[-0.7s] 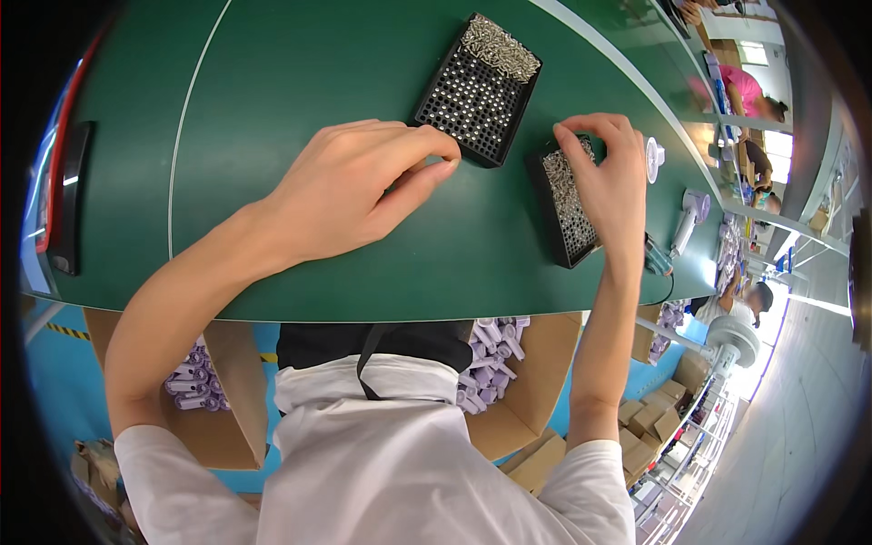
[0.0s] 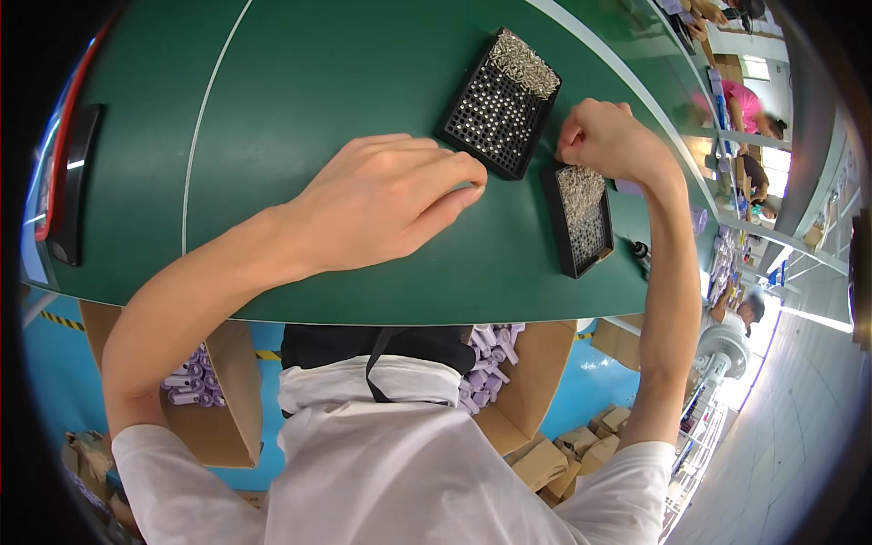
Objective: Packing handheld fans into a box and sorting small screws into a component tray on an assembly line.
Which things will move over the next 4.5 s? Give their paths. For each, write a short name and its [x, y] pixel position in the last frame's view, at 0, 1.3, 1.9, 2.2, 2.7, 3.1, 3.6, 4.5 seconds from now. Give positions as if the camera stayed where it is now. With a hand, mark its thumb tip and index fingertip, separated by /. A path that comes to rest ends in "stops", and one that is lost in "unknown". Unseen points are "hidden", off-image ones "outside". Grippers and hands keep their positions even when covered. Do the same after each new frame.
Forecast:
black perforated screw tray: [579, 218] [612, 229] [598, 228] [599, 230] [596, 233] [590, 218] stops
teal electric screwdriver: [640, 255] [640, 255] [640, 255] [640, 255] [640, 255] [640, 255] [659, 294] [696, 336]
left hand: [463, 195]/[474, 182] [570, 228]/[598, 172] [591, 201]/[596, 151] [599, 196]/[596, 153] [613, 200]/[605, 182] [628, 262]/[638, 241] [630, 276]/[637, 262] [483, 153]/[584, 57]
right hand: [566, 154]/[571, 146] [640, 197]/[638, 192] [547, 252]/[610, 224] [537, 254]/[608, 223] [539, 259]/[601, 230] [630, 289]/[627, 278] [659, 322]/[642, 294] [717, 332]/[712, 311]

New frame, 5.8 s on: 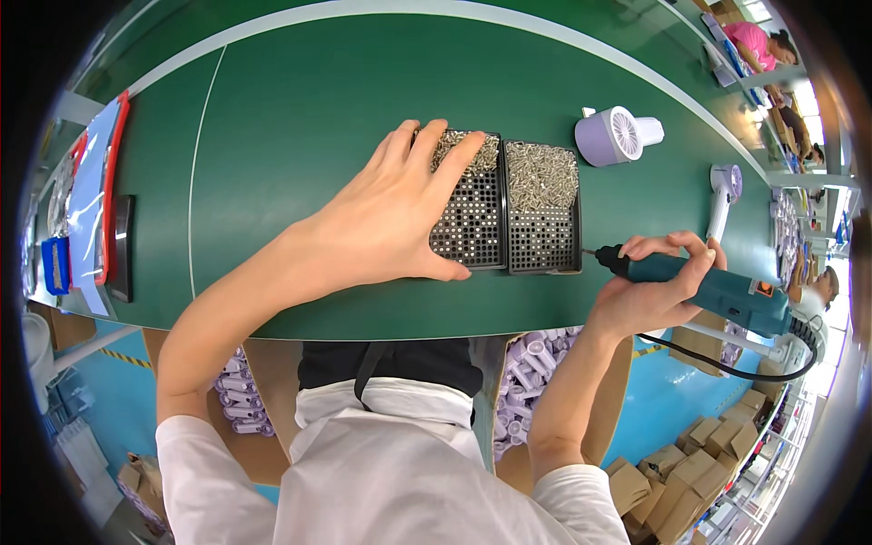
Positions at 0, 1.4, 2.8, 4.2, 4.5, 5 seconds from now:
black perforated screw tray: [461, 200] [460, 200] [460, 200] [463, 201] [463, 198] [454, 166]
teal electric screwdriver: [702, 286] [687, 276] [695, 269] [695, 264] [691, 260] [695, 314]
left hand: [450, 262]/[477, 133] [436, 188]/[440, 125] [442, 184]/[441, 148] [442, 182]/[437, 145] [437, 184]/[436, 151] [525, 234]/[524, 227]
right hand: [709, 253]/[702, 236] [747, 364]/[684, 199] [745, 350]/[689, 196] [738, 241]/[689, 202] [739, 242]/[688, 200] [740, 329]/[715, 291]

